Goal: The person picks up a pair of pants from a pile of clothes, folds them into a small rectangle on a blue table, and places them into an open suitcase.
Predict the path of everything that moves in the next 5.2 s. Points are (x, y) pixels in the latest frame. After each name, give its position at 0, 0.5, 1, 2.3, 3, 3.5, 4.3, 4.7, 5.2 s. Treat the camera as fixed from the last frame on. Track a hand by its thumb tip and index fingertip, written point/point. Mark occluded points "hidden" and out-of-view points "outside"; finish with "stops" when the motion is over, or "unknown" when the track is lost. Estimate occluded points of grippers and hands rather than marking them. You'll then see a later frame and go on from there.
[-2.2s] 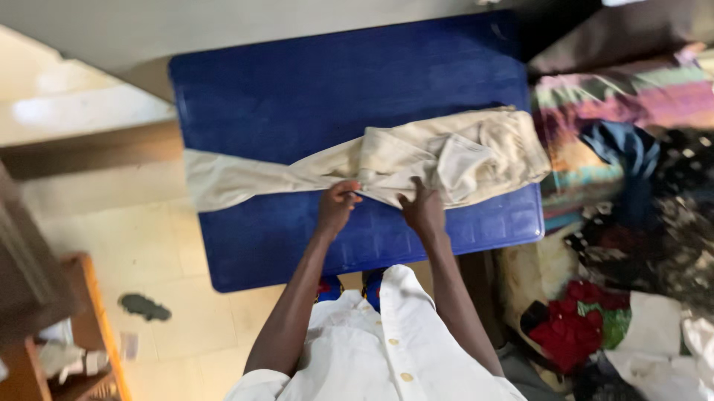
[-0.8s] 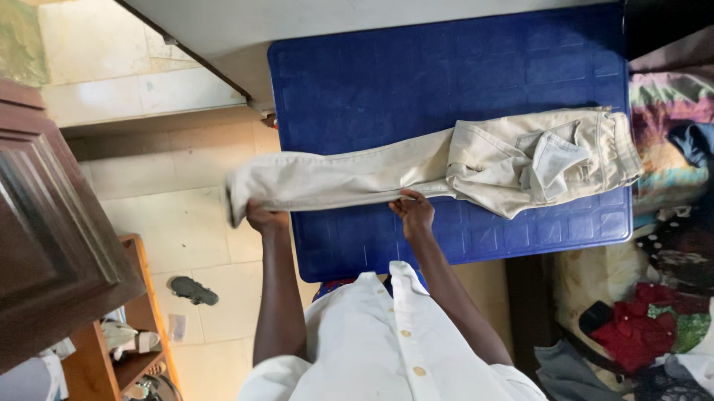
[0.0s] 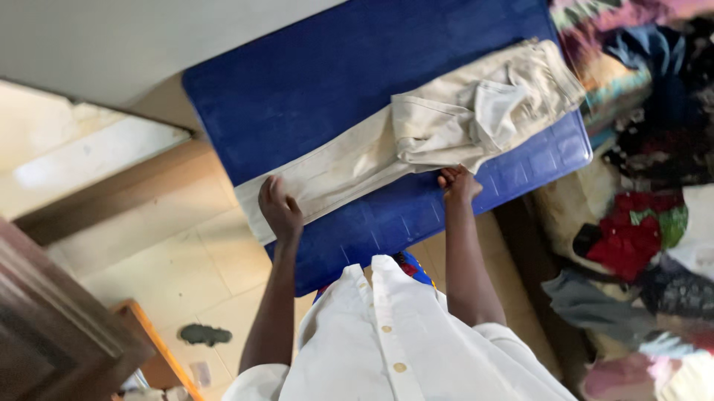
off-white pants: (422, 136) (428, 132) (434, 146) (436, 129) (432, 135) (428, 136) (446, 132) (480, 134) (454, 153)
left hand: (281, 197)/(272, 180) (299, 195)/(287, 175) (305, 196)/(278, 179) (302, 175)/(262, 180) (319, 176)/(292, 163) (286, 186)/(268, 168) (441, 161)/(443, 141) (479, 118)/(481, 99) (326, 179)/(315, 174)
right hand: (457, 162)/(457, 164) (471, 163)/(485, 153) (494, 188)/(494, 169) (462, 76)/(462, 64) (448, 122)/(458, 94) (427, 140)/(434, 118) (507, 137)/(523, 123) (544, 118)/(539, 122) (445, 170)/(451, 162)

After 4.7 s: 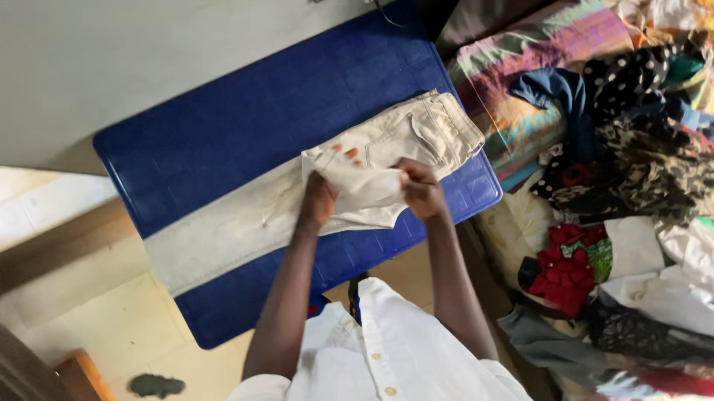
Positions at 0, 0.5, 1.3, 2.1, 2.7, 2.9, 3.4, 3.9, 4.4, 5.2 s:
off-white pants: (340, 187) (322, 205) (278, 215) (274, 193) (266, 200) (277, 201) (287, 199) (280, 200) (305, 191) (319, 188)
left hand: (330, 174)/(341, 154) (170, 240)/(164, 234) (95, 320)/(114, 303) (169, 242)/(183, 244) (122, 251)/(134, 245) (134, 246)/(133, 243) (124, 243)/(123, 238) (211, 233)/(226, 208) (257, 222)/(263, 179) (265, 220)/(275, 186)
right hand: (401, 171)/(399, 174) (329, 219)/(340, 210) (184, 293)/(179, 290) (138, 277)/(153, 269) (148, 293)/(140, 302) (147, 289)/(148, 293) (151, 290)/(155, 296) (215, 253)/(222, 255) (289, 225)/(295, 225) (388, 217)/(383, 225)

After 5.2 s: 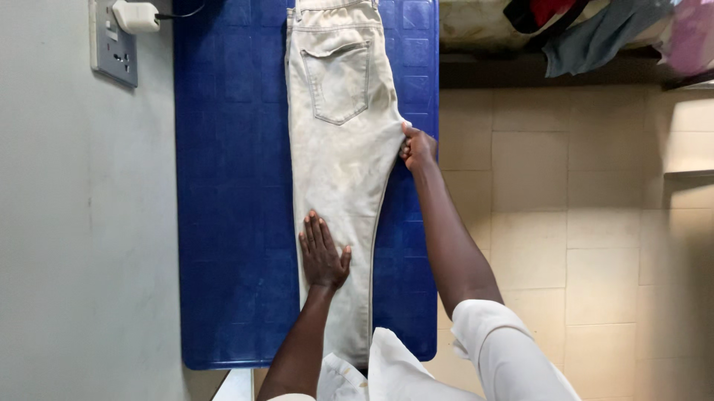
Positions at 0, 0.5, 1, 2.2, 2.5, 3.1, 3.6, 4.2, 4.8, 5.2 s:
off-white pants: (340, 178) (342, 176) (334, 180) (329, 220) (331, 233) (333, 242) (335, 242) (329, 284) (325, 348) (328, 356)
left hand: (348, 244)/(319, 219) (352, 247)/(335, 216) (346, 248)/(323, 220) (299, 347)/(287, 333) (301, 360)/(297, 362) (306, 381)/(303, 379) (315, 385)/(305, 377) outside outside outside
right hand: (402, 125)/(408, 134) (391, 147)/(415, 133) (358, 191)/(371, 161) (359, 323)/(356, 299) (361, 353)/(368, 351) (366, 352)/(370, 354) (367, 370)/(373, 371) outside outside outside

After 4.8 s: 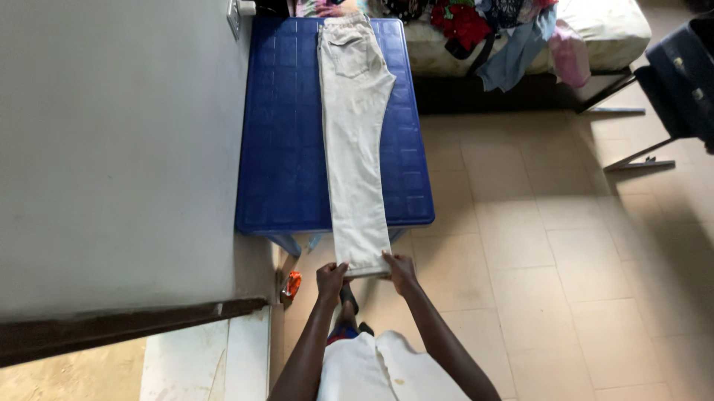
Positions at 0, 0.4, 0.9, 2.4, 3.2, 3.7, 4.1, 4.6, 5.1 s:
off-white pants: (354, 134) (356, 141) (356, 139) (355, 112) (356, 109) (355, 107) (356, 108) (351, 107) (353, 113)
left hand: (347, 262)/(348, 270) (345, 271)/(340, 271) (344, 265)/(348, 267) (342, 202)/(336, 217) (340, 205)/(336, 218) (339, 209)/(336, 219) (343, 212)/(334, 212) (346, 229)/(349, 200) (341, 228)/(345, 209)
right hand: (381, 251)/(378, 256) (380, 264)/(387, 266) (397, 273)/(391, 244) (369, 200)/(377, 211) (366, 209)/(372, 203) (369, 211)/(380, 193) (365, 225)/(351, 198) (364, 230)/(354, 201) (369, 229)/(358, 203)

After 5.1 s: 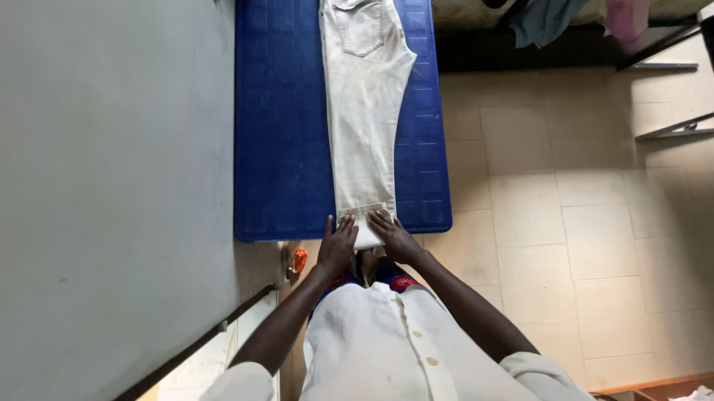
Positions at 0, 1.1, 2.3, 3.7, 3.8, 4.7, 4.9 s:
off-white pants: (365, 109) (366, 96) (365, 91) (367, 101) stops
left hand: (350, 246)/(355, 224) (348, 186)/(348, 182) (354, 174)/(342, 154) (345, 156)/(336, 162) (341, 157)/(334, 164) (366, 175)/(359, 153) (366, 179)/(356, 151)
right hand: (382, 247)/(370, 219) (386, 201)/(388, 197) (382, 181)/(391, 171) (375, 156)/(384, 149) (374, 154)/(383, 148) (364, 176)/(368, 155) (365, 177)/(370, 152)

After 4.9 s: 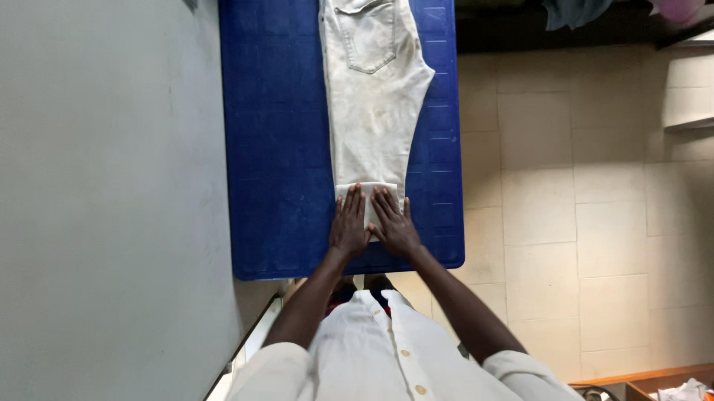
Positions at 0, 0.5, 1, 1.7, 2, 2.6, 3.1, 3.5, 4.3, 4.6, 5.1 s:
off-white pants: (375, 114) (376, 110) (370, 126) (363, 122) stops
left hand: (372, 223)/(360, 192) (360, 227)/(360, 205) (345, 246)/(347, 225) (397, 212)/(391, 205) (435, 222)/(437, 212) (480, 203)/(483, 192) (456, 142)/(457, 134) (411, 135)/(410, 128) (334, 134)/(324, 131) (330, 146)/(328, 144) (370, 114)/(357, 127)
right hand: (370, 223)/(376, 193) (382, 236)/(375, 205) (369, 257)/(364, 225) (411, 224)/(405, 210) (528, 209)/(507, 205) (601, 192)/(582, 191) (571, 103)/(554, 107) (497, 42)/(482, 49) outside outside outside

